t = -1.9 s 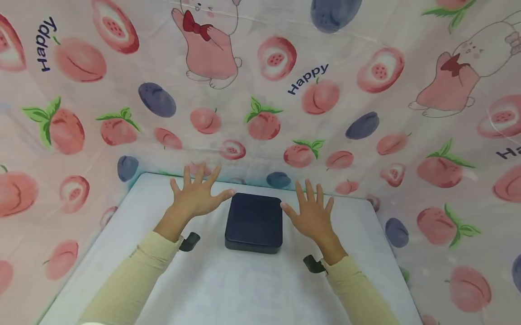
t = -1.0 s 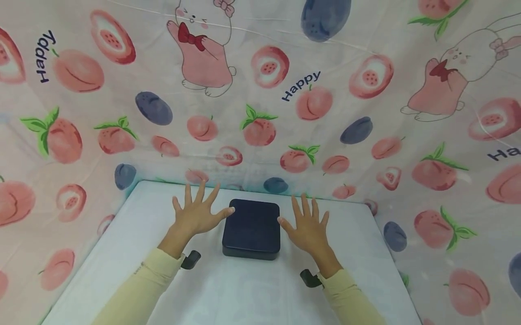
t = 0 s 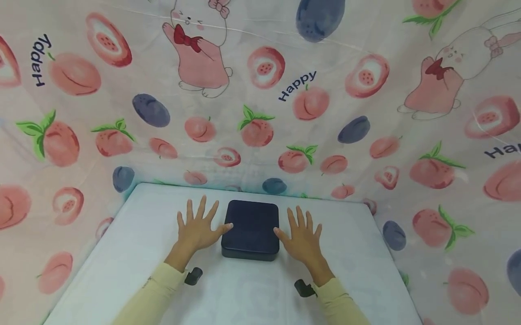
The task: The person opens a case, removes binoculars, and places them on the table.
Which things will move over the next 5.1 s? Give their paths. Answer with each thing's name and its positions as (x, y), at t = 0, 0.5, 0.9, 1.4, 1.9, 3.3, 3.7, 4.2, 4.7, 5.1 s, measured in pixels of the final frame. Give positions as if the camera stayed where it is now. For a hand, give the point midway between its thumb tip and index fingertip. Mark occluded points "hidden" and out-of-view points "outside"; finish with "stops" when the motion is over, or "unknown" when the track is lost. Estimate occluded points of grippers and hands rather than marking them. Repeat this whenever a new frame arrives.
dark blue square lid: (251, 227) (251, 227) (251, 227) (251, 227) (251, 227) (249, 221) (244, 219) (235, 217) (223, 215) (212, 215)
left hand: (225, 212) (224, 218) (229, 224) (231, 224) (228, 222) (226, 220) (220, 218) (211, 215) (199, 215) (189, 214)
right hand: (283, 218) (282, 223) (278, 225) (280, 223) (281, 227) (279, 225) (275, 223) (267, 220) (255, 219) (245, 218)

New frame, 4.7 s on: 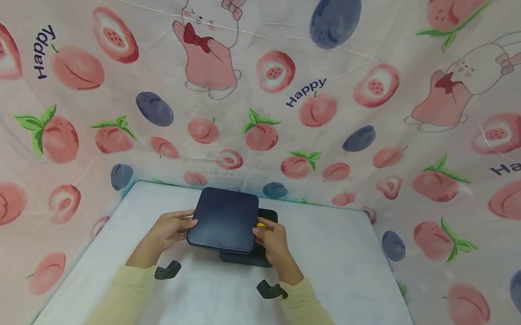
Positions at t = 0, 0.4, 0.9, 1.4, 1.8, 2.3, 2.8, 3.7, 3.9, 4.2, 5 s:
dark blue square lid: (225, 219) (214, 218) (202, 217) (191, 218) (185, 219) (179, 222) (174, 225) (170, 232) stops
left hand: (199, 217) (189, 216) (176, 215) (166, 216) (160, 216) (155, 218) (148, 221) (144, 227) (144, 229) (147, 229) (153, 223)
right hand: (256, 224) (246, 222) (234, 221) (225, 222) (219, 222) (214, 225) (207, 228) (201, 235) (201, 237) (202, 237) (205, 231)

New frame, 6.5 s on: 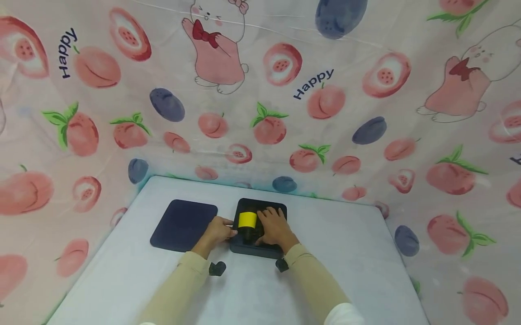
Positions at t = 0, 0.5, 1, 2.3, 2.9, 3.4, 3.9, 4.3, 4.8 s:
yellow and black binoculars: (260, 224) (261, 222) (267, 218) (302, 218) (306, 218) (309, 218) (309, 221) stops
right hand: (257, 227) (259, 224) (264, 220) (299, 221) unknown

